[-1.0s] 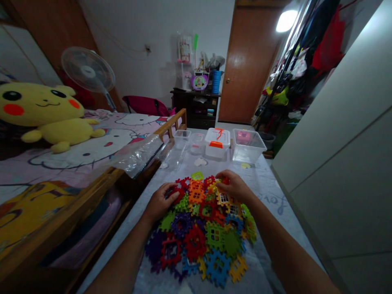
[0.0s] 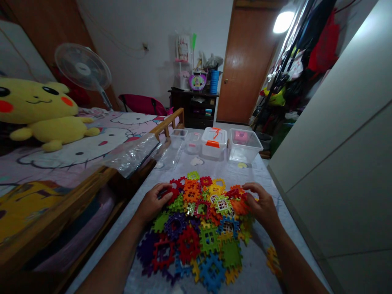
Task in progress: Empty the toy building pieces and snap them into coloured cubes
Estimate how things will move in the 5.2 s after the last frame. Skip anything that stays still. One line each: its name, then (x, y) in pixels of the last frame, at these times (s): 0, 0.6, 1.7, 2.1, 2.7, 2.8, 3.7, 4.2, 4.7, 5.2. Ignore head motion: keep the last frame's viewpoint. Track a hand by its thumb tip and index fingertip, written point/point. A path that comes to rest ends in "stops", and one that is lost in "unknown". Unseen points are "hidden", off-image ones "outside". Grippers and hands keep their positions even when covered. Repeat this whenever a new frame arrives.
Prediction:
red square frame piece: (243, 194) (238, 192) (252, 196) (250, 194) (256, 190) (257, 192) (267, 189) (267, 189) (261, 183) (260, 183)
left hand: (173, 193)/(172, 189) (172, 193)/(172, 188) (174, 194)/(173, 189) (174, 194)/(173, 189) (173, 193)/(173, 187) (174, 193)/(173, 187) (174, 184)/(171, 180) stops
right hand: (249, 195)/(244, 190) (239, 197)/(233, 195) (258, 201)/(250, 196) (248, 196)/(250, 194) (259, 196)/(258, 186) (260, 197)/(258, 187) (261, 190)/(269, 184) (262, 190)/(269, 185) (257, 183)/(266, 180) (256, 184)/(264, 180)

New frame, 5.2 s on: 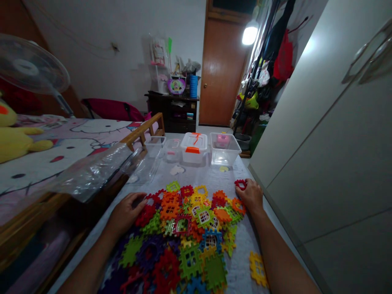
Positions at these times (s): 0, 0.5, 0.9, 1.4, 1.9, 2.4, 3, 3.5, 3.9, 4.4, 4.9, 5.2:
yellow open frame piece: (201, 191) (201, 191) (201, 191) (201, 191) (201, 191) (204, 191) (212, 190) (213, 186) (201, 196) (199, 196) (200, 194) (213, 183)
right hand: (238, 186)/(245, 181) (239, 187)/(246, 182) (238, 189)/(246, 183) (237, 185)/(242, 179) (202, 200)/(198, 195) (207, 190)/(205, 191) (217, 194)/(211, 191) (212, 190)/(209, 181) (205, 194)/(199, 191) (202, 199)/(200, 197) (202, 196)/(199, 188) (213, 185)/(209, 175)

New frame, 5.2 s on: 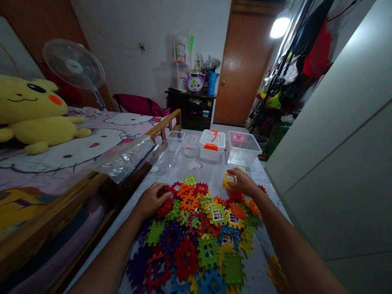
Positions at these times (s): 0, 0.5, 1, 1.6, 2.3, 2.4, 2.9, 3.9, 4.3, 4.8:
yellow open frame piece: (229, 181) (227, 183) (246, 181) (243, 185) stops
orange square piece: hidden hidden (236, 196) (236, 196) (234, 197) (233, 198) (238, 210) (241, 191) (228, 185) (227, 185)
right hand: (230, 183)/(226, 173) (228, 189)/(224, 179) (247, 186)/(242, 175) (244, 192)/(239, 179) (238, 197)/(229, 193) (237, 195)/(230, 194) (245, 216)/(241, 214) (238, 199)/(235, 184) (227, 192)/(224, 177) (231, 191)/(225, 176)

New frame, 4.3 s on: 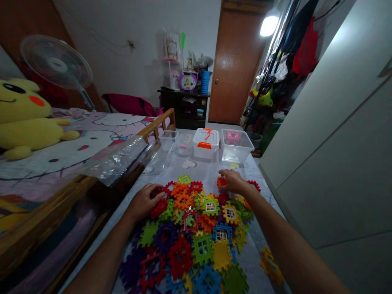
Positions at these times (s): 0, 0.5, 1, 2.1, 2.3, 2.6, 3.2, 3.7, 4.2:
orange ring piece: (250, 203) (251, 203) (252, 202) (263, 212) stops
yellow piece with white window: (231, 214) (231, 214) (231, 214) (231, 214) (231, 214) (233, 215) (267, 224) (266, 232) (266, 231)
yellow four-pane square piece: (271, 265) (271, 265) (271, 265) (271, 265) (271, 265) (271, 265) (271, 265) (273, 267) (267, 253)
right hand: (221, 189)/(218, 174) (225, 188)/(219, 173) (248, 202)/(242, 193) (232, 205)/(223, 199) (236, 204)/(229, 199) (236, 227)/(231, 206) (265, 232)/(259, 214) (274, 261)/(269, 245) (268, 249)/(264, 254)

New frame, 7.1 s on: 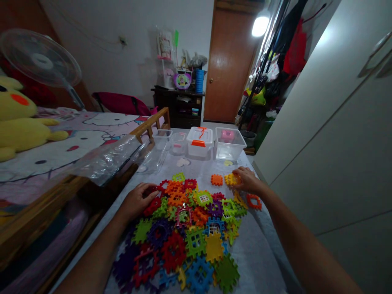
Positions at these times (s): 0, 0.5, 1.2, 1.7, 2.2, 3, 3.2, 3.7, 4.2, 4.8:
small bunch of red pieces: hidden hidden (188, 184) (188, 185) (177, 188) (178, 196) (179, 194) (186, 192) (173, 190) (184, 183)
left hand: (159, 192)/(158, 189) (159, 192)/(158, 188) (156, 193)/(154, 196) (155, 191)/(155, 190) (158, 190)/(159, 184) (158, 194)/(159, 188) stops
right hand: (234, 186)/(232, 175) (230, 184)/(228, 171) (203, 206)/(200, 203) (184, 178)/(179, 175) (175, 190)/(168, 186) (180, 204)/(177, 202) (183, 195)/(177, 195) (189, 188)/(186, 185) (174, 198)/(168, 191) (189, 180)/(185, 179)

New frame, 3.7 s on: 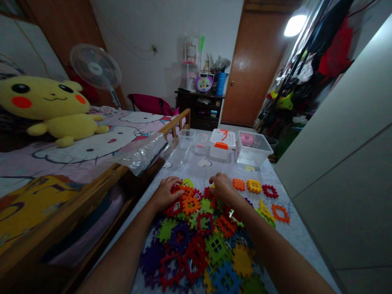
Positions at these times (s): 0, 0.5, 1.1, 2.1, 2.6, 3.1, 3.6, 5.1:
small bunch of red pieces: (209, 192) (196, 188) (207, 183) (193, 187) (207, 176) (206, 181) (206, 180) (269, 189)
right hand: (212, 189)/(208, 185) (197, 197)/(192, 189) (212, 181)/(208, 179) (197, 194)/(189, 181) (206, 178)/(202, 168) (206, 188)/(205, 176) (206, 187)/(207, 180) (272, 198)/(265, 185)

